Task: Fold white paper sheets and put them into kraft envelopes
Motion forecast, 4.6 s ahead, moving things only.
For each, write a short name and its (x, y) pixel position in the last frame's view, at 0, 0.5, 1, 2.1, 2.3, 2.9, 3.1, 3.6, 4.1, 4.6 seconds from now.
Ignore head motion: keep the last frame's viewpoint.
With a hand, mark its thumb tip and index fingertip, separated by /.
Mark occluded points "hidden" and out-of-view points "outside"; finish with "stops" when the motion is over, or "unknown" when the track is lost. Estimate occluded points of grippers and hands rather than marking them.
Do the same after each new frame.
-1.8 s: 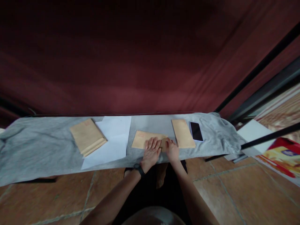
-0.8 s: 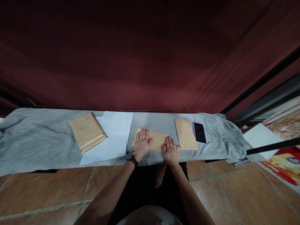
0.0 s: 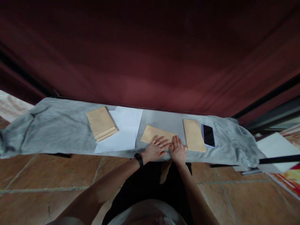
left hand: (167, 154)/(171, 146) (167, 158)/(172, 148) (167, 160)/(173, 150) (167, 160)/(172, 151) (167, 157)/(171, 149) (155, 140)/(153, 131) (151, 135)/(148, 128) (148, 133)/(148, 127) (147, 131)/(148, 131) (148, 134)/(146, 136)
right hand: (173, 144)/(174, 137) (170, 153)/(172, 145) (174, 150)/(172, 143) (172, 141)/(173, 134) (172, 142)/(173, 135) (172, 148)/(175, 140) (172, 150)/(175, 142) (173, 152)/(175, 143) (185, 143)/(181, 146) (180, 138)/(180, 136)

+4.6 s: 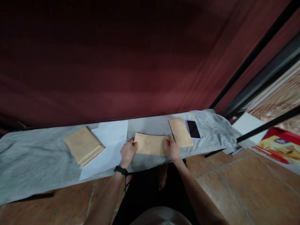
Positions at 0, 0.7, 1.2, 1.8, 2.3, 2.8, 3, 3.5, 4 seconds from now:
left hand: (136, 143)/(135, 146) (163, 153)/(164, 145) (164, 158)/(165, 147) (166, 155)/(168, 145) (169, 148)/(170, 139) (168, 144)/(169, 137) (164, 145)/(164, 136) (148, 143)/(143, 135) (140, 146)/(138, 139)
right hand: (168, 140)/(168, 137) (167, 142)/(166, 138) (165, 153)/(163, 145) (167, 161)/(164, 152) (167, 160)/(164, 152) (167, 160)/(164, 151) (167, 160)/(164, 151) (168, 160)/(164, 151) (168, 150)/(165, 145)

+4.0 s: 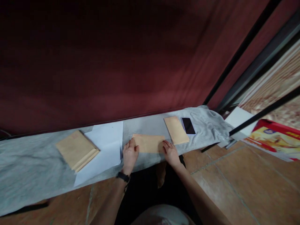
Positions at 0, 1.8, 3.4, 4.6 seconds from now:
kraft envelope: (148, 144) (177, 129) stops
left hand: (136, 147)/(134, 139) (144, 151)/(147, 148) (122, 164)/(119, 156) (116, 165)/(119, 160)
right hand: (164, 148)/(161, 143) (181, 137)/(184, 141) unknown

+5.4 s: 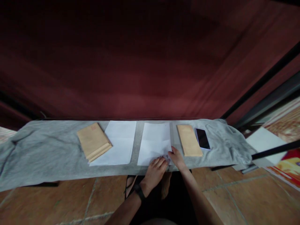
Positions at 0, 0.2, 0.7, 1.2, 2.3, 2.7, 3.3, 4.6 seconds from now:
left hand: (165, 168)/(168, 165) (161, 165)/(164, 161) (161, 164)/(162, 158) (156, 155)/(155, 145) (157, 157)/(157, 146) (156, 156)/(156, 146) (156, 155)/(156, 146) (159, 157)/(158, 148)
right hand: (170, 153)/(166, 151) (168, 153)/(165, 148) (169, 151)/(169, 144) (156, 152)/(156, 145) (162, 153)/(164, 144) (161, 152)/(163, 144) (161, 151)/(163, 143) (163, 149)/(165, 142)

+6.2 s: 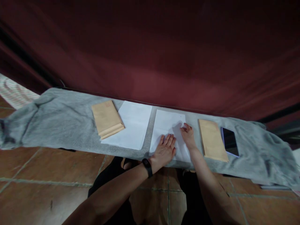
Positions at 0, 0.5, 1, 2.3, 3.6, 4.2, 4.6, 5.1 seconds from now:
left hand: (176, 149)/(176, 139) (165, 140)/(168, 129) (163, 137)/(159, 126) (165, 127)/(162, 119) (172, 133)/(171, 125) (168, 122)/(169, 117) (166, 120)/(165, 113) (163, 120)/(159, 113)
right hand: (182, 129)/(184, 124) (168, 137)/(167, 130) (176, 139)/(180, 131) (173, 128)/(175, 121) (178, 127)/(182, 121) (171, 122)/(170, 117) (172, 120)/(174, 114) (177, 121)/(182, 116)

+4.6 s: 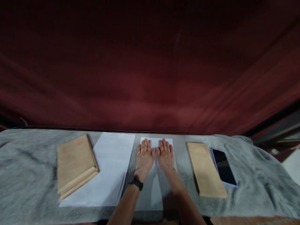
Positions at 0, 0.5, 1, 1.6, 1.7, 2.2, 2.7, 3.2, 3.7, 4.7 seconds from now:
white paper sheet: (156, 170) (156, 170) (156, 170) (156, 170) (156, 170) (156, 167) (156, 163) stops
left hand: (152, 151)/(150, 141) (148, 151)/(144, 143) (159, 180)/(163, 166) (167, 197)/(166, 176) (170, 207)/(170, 182) (169, 205)/(169, 179) (168, 203)/(167, 180) (170, 203)/(171, 183) (172, 206)/(172, 185) (153, 185)/(156, 169)
right hand: (158, 149)/(160, 142) (164, 150)/(169, 142) (157, 174)/(157, 159) (176, 161)/(175, 155) (176, 160)/(175, 156) (174, 158)/(172, 155) (174, 156)/(172, 154) (173, 155)/(169, 152) (172, 155)/(168, 152) (154, 176)/(153, 164)

